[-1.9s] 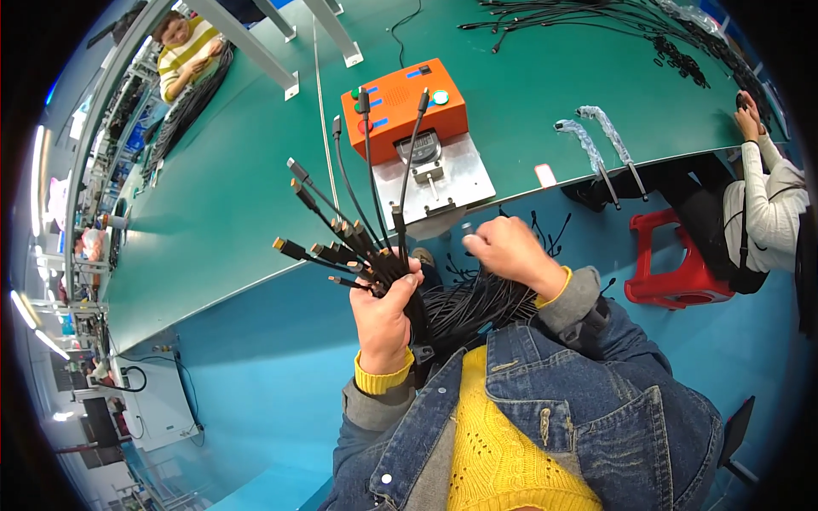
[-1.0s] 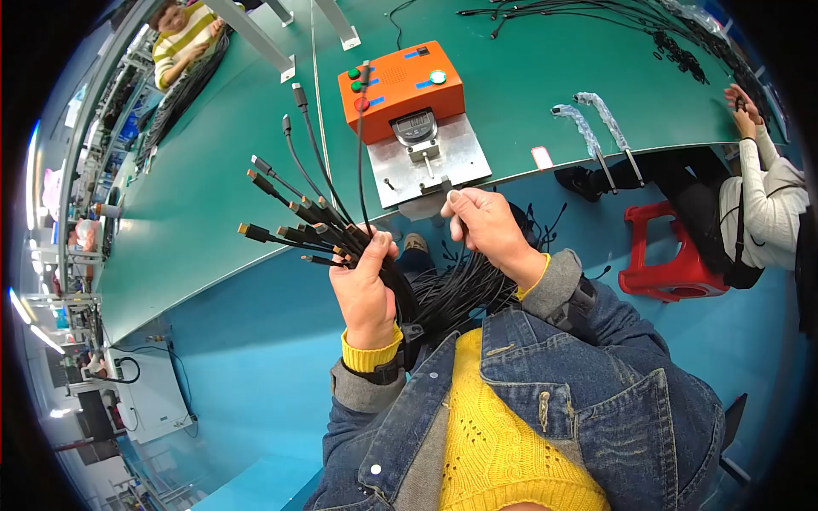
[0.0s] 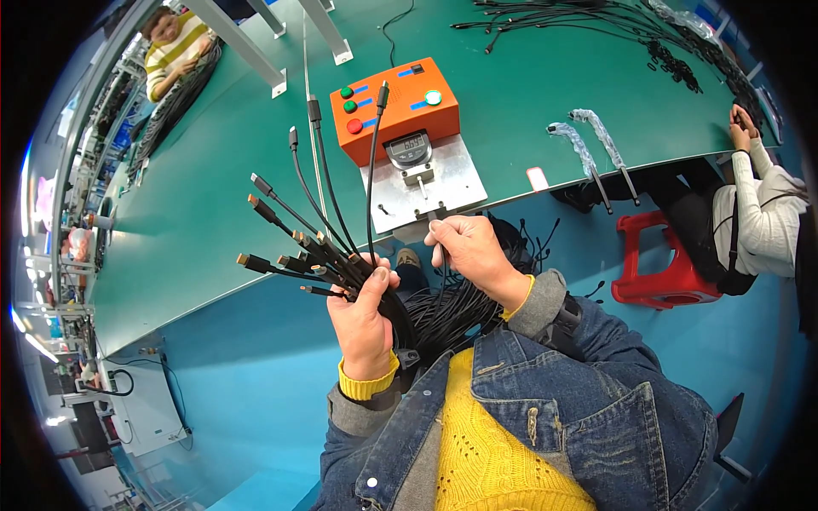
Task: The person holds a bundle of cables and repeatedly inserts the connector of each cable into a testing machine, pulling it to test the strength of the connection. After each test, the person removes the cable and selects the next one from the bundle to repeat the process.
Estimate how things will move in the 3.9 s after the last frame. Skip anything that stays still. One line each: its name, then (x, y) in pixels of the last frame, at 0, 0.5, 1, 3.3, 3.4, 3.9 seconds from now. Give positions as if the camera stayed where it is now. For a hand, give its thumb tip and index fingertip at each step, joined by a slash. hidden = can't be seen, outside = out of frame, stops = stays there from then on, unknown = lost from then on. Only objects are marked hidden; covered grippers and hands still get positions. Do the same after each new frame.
bundle of black cables: (358, 273) (358, 273) (378, 281) (375, 290) (374, 291) (386, 281)
black cable: (371, 172) (374, 170) (431, 180) (468, 282) (470, 286) hidden
left hand: (380, 271)/(370, 258) (382, 269)/(373, 259) (412, 282)/(394, 267) (403, 292)/(389, 276) (404, 292)/(390, 276) (416, 276)/(404, 261)
right hand: (433, 223)/(429, 244) (433, 223)/(429, 244) (473, 195)/(478, 207) (436, 220)/(425, 237) (435, 226)/(427, 241) (416, 288)/(411, 276)

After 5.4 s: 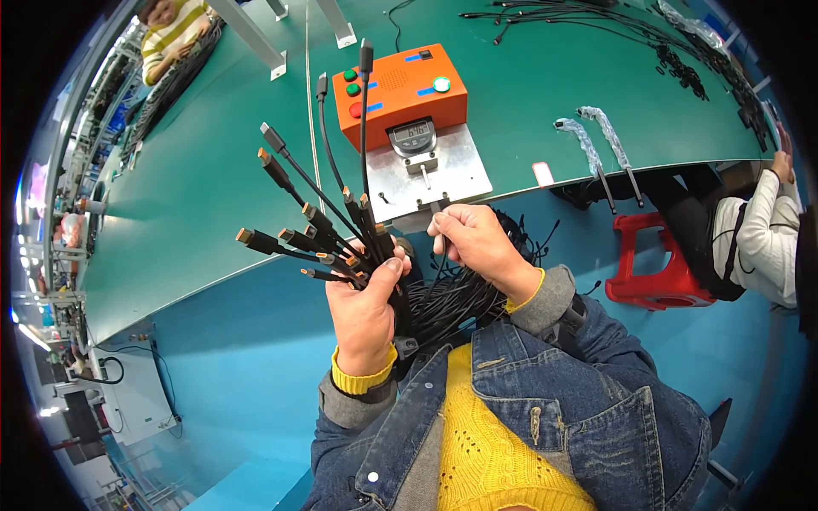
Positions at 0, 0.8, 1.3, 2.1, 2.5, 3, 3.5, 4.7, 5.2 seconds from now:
bundle of black cables: (368, 259) (368, 260) (387, 254) (363, 261) (354, 258) (353, 265) (353, 269) (339, 235) (337, 233)
black cable: hidden hidden (430, 252) (449, 258) stops
black cable: (363, 147) (356, 156) (386, 152) (351, 155) (346, 161) (335, 159) (337, 165) (300, 134) (298, 128)
left hand: (395, 258)/(379, 242) (401, 262)/(383, 246) (425, 255)/(414, 243) (385, 258)/(380, 245) (374, 257)/(371, 238) (373, 265)/(368, 248) (374, 267)/(367, 252) (359, 226)/(349, 208) (358, 226)/(347, 207)

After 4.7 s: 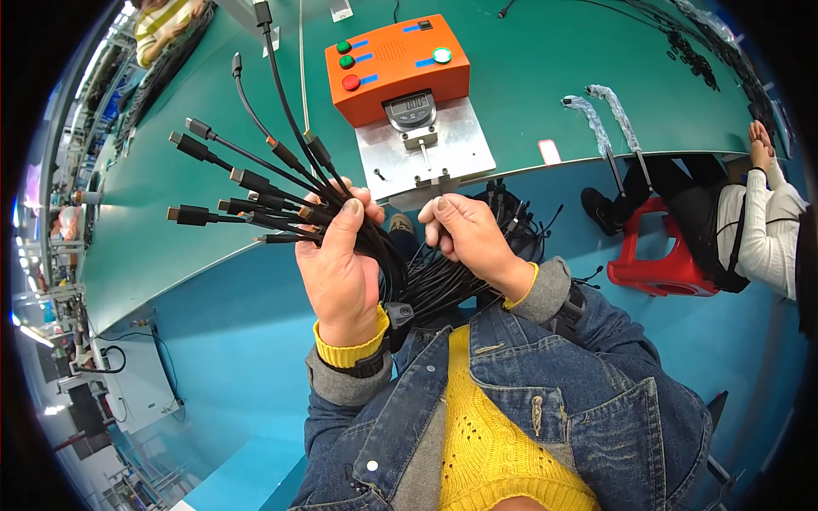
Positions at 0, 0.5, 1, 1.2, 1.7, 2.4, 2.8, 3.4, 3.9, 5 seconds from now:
bundle of black cables: (330, 215) (328, 212) (332, 215) (339, 219) (343, 227) (390, 251) (360, 256) (357, 263) (358, 262) (370, 271)
black cable: hidden hidden hidden hidden hidden (436, 223) (447, 242) (444, 239) (442, 237) hidden
black cable: (286, 109) (285, 102) (300, 91) (310, 93) (323, 96) (402, 129) (374, 128) (386, 128) (386, 131) (431, 136)
black cable: (253, 118) (255, 109) (274, 107) (280, 106) (286, 108) (362, 137) (339, 154) (337, 150) (337, 148) (347, 153)
left hand: (351, 204)/(340, 185) (350, 204)/(339, 184) (357, 215)/(351, 189) (362, 218)/(358, 194) (374, 229)/(371, 214) (424, 248)/(416, 241) (385, 248)/(386, 231) (383, 253)/(382, 241) (383, 256)/(382, 245) (405, 265)/(400, 257)

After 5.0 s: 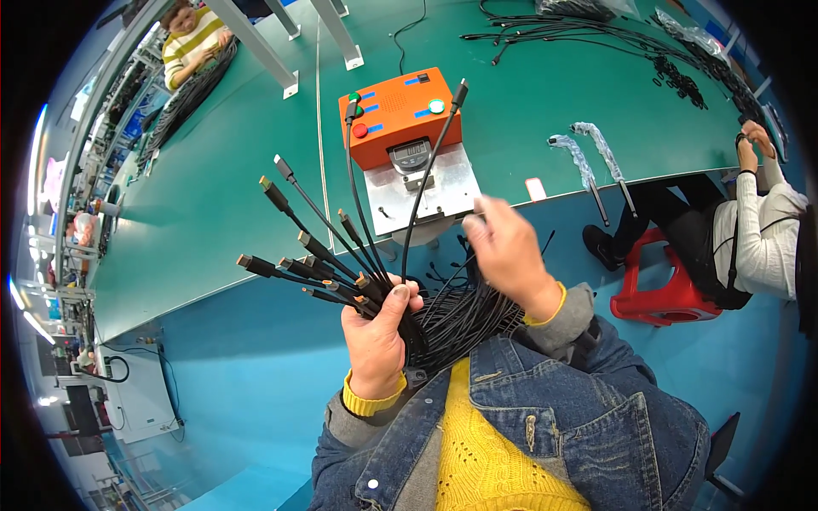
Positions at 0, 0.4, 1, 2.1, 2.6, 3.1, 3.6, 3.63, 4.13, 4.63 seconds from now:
bundle of black cables: (372, 293) (389, 296) (364, 300) (364, 308) (363, 308) (395, 311) (365, 310) (364, 310) (365, 313) (370, 315)
black cable: (424, 179) (495, 196) (476, 302) (465, 301) (473, 304) hidden hidden hidden hidden hidden
black cable: (355, 192) (396, 190) (339, 208) (358, 206) (363, 208) (452, 213) (483, 298) (483, 298) (480, 298) (478, 293)
left hand: (402, 288)/(398, 282) (422, 295)/(419, 288) (389, 297)/(388, 289) (390, 305)/(388, 291) (393, 306)/(390, 296) (435, 313)/(430, 309) (388, 305)/(387, 301) (390, 305)/(389, 300) (392, 314)/(391, 290) (397, 315)/(395, 296)
right hand: (470, 212)/(470, 208) (534, 123)/(501, 129) (433, 237)/(434, 248) (428, 224)/(429, 241) (431, 237)/(437, 254) (493, 128)/(470, 147) (441, 245)/(440, 259) (440, 244)/(437, 259) (433, 232)/(430, 244) (429, 227)/(425, 242)

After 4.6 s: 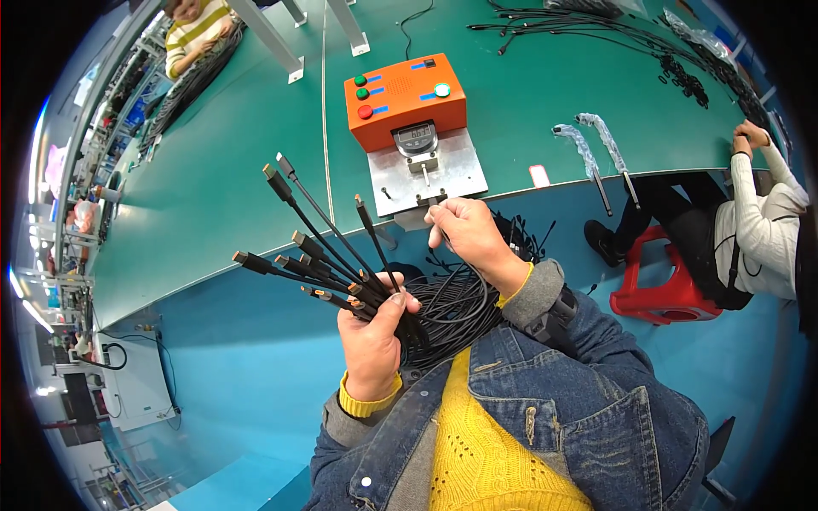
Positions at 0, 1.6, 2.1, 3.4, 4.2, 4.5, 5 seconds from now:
bundle of black cables: (371, 295) (379, 284) (380, 285) hidden (401, 294) (367, 289) (379, 288)
black cable: hidden hidden hidden hidden (439, 205) (465, 271) (481, 279)
right hand: (432, 210)/(428, 225) (431, 220)/(431, 229) (434, 213)/(432, 225) (433, 210)/(430, 223) (445, 141)/(433, 160) (428, 198)/(420, 212) (438, 216)/(433, 228)

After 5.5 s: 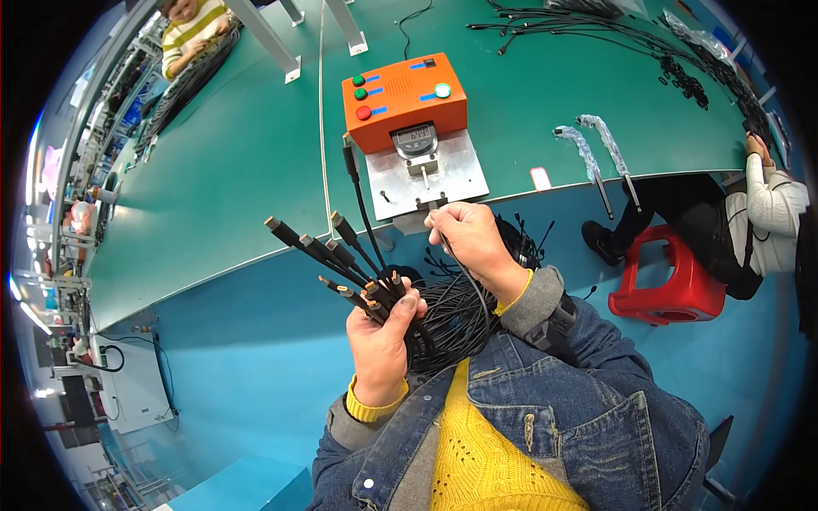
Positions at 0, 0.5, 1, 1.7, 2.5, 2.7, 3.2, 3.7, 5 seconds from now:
bundle of black cables: (382, 295) (380, 299) (379, 290) (364, 261) (368, 264) (369, 263) (368, 262) (369, 265) (381, 277)
black cable: hidden hidden (412, 272) (443, 265) (446, 263) (444, 263) (442, 261) (440, 260) hidden
black cable: (364, 215) (373, 214) (355, 210) (352, 180) (355, 178) (357, 174) (361, 174) (369, 179) (448, 271)
left hand: (407, 298)/(405, 284) (403, 298)/(403, 282) (409, 288)/(407, 284) (385, 253)/(388, 245) (389, 259)/(395, 250) (391, 259)/(398, 250) (389, 257)/(394, 244) (391, 262)/(388, 254) (403, 273)/(406, 267)
right hand: (433, 215)/(427, 228) (432, 216)/(426, 228) (469, 238)/(477, 238) (436, 219)/(431, 236) (434, 220)/(433, 235) (433, 215)/(433, 232) (431, 212)/(430, 231) (432, 212)/(429, 231) (431, 226)/(432, 245)

